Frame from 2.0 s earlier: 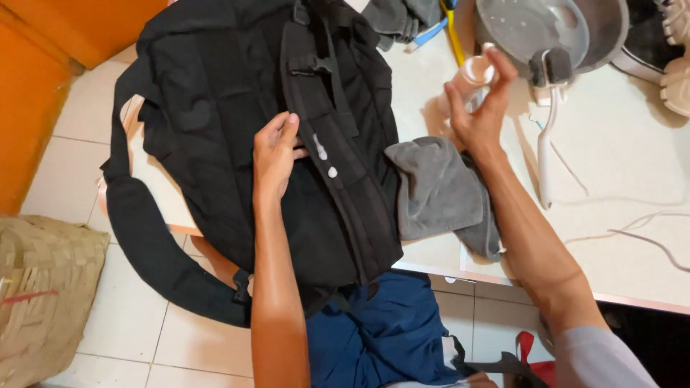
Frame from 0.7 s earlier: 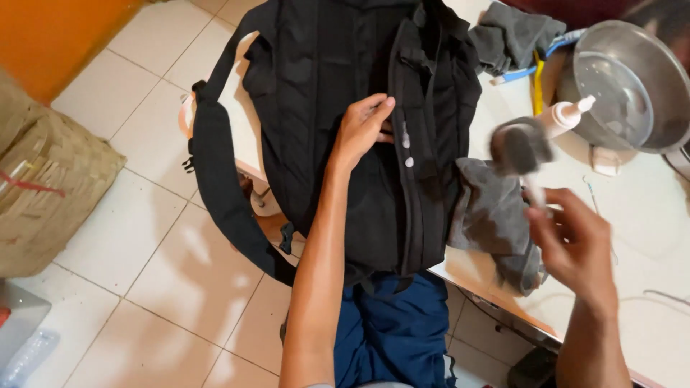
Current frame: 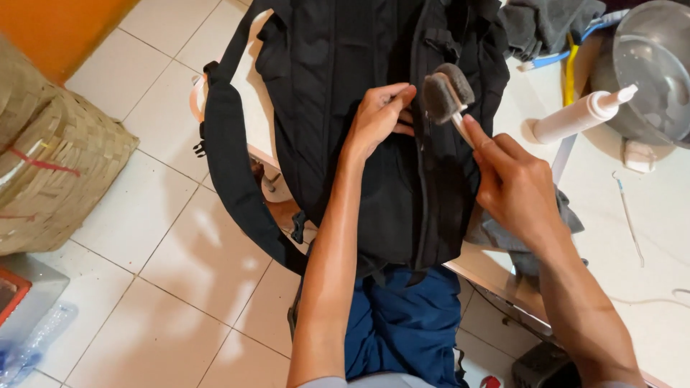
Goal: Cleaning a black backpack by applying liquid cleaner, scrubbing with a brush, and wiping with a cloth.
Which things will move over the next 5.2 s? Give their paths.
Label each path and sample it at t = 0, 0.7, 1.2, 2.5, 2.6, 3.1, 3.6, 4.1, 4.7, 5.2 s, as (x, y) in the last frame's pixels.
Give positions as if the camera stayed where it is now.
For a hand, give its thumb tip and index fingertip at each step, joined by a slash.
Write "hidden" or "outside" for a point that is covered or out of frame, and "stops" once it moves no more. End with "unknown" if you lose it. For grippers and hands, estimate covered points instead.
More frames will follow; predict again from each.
white-handled brush with grey head: (459, 121) (445, 136) (442, 122) (466, 176) (459, 163) (473, 183) (674, 75) (666, 78) (569, 116) (463, 157)
black backpack: (375, 129) (374, 128) (371, 124) (375, 131) (375, 128) (377, 133) (376, 107) (380, 107) (378, 126) (377, 130)
left hand: (417, 87)/(416, 87) (409, 92)/(411, 110) (409, 94)/(412, 110) (412, 96)/(403, 115) (411, 95)/(408, 114) (413, 95)/(408, 114) (417, 88)/(422, 102) (426, 86)/(429, 97) (421, 87)/(420, 104) (413, 87)/(414, 104)
right hand: (481, 153)/(461, 125) (478, 177)/(453, 132) (475, 165)/(453, 121) (495, 202)/(470, 164) (490, 191)/(466, 154) (507, 209)/(487, 171) outside outside (665, 98)/(659, 111) (490, 179)/(464, 147)

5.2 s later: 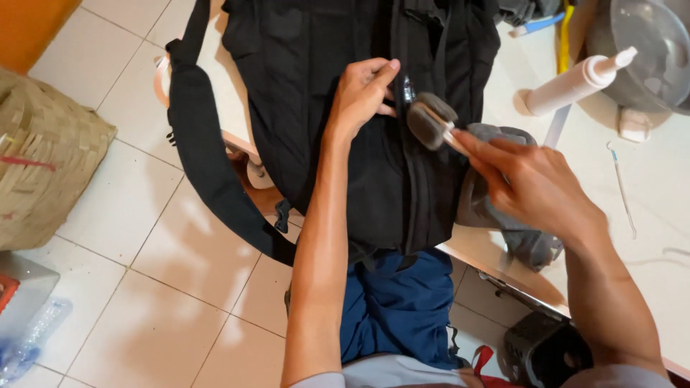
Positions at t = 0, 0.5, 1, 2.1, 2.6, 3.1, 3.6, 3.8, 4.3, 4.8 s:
white-handled brush with grey head: (452, 138) (449, 139) (453, 115) (449, 118) (435, 93) (439, 103) (447, 118) (446, 109) (450, 92) (457, 95)
black backpack: (361, 112) (360, 114) (361, 114) (358, 116) (357, 114) (359, 113) (360, 113) (362, 114) (362, 113) (361, 96)
left hand: (397, 63)/(400, 82) (395, 65)/(398, 85) (393, 68)/(393, 89) (394, 68)/(388, 92) (393, 68)/(401, 87) (395, 66)/(397, 89) (396, 67)/(402, 84) (394, 68)/(399, 84) (396, 69)/(396, 89) (394, 70)/(399, 78)
right hand: (480, 161)/(452, 127) (476, 160)/(454, 128) (473, 139)/(457, 109) (473, 146)/(454, 111) (459, 123)/(442, 90) (465, 130)/(447, 98) (474, 142)/(454, 113) (470, 137)/(452, 105) (474, 120)/(458, 90) (474, 121)/(462, 96)

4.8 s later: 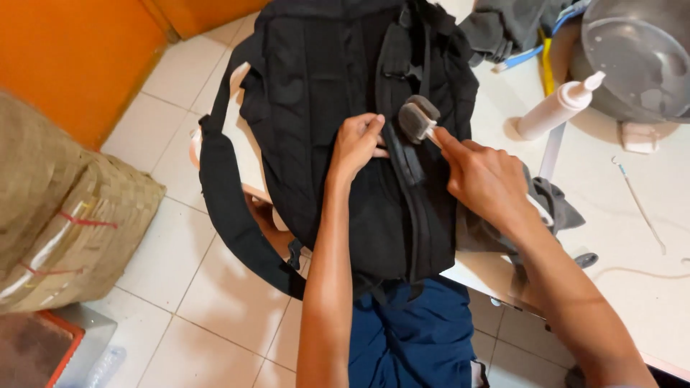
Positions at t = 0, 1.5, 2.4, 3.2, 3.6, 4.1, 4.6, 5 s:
white-handled brush with grey head: (432, 135) (454, 182) (440, 159) (427, 144) (437, 156) (445, 183) (450, 174) (459, 166)
black backpack: (356, 142) (359, 151) (356, 145) (356, 139) (354, 142) (355, 155) (361, 156) (361, 151)
left hand: (381, 118)/(388, 123) (386, 119)/(386, 137) (386, 122)/(394, 126) (388, 119)/(392, 135) stops
right hand: (450, 155)/(439, 135) (476, 200)/(454, 170) (458, 176)/(443, 154) (451, 170)/(432, 138) (459, 177)/(441, 148) (482, 203)/(450, 171) (481, 185)/(451, 161) (500, 184)/(461, 156)

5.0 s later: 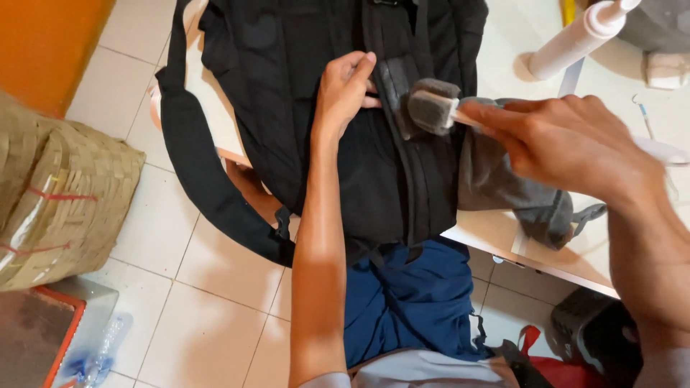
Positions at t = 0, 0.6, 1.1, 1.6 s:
white-handled brush with grey head: (459, 115) (450, 102) (445, 111) (461, 139)
right hand: (506, 135)/(462, 104) (479, 122)/(456, 89) (478, 129)/(450, 99) (499, 149)/(466, 123)

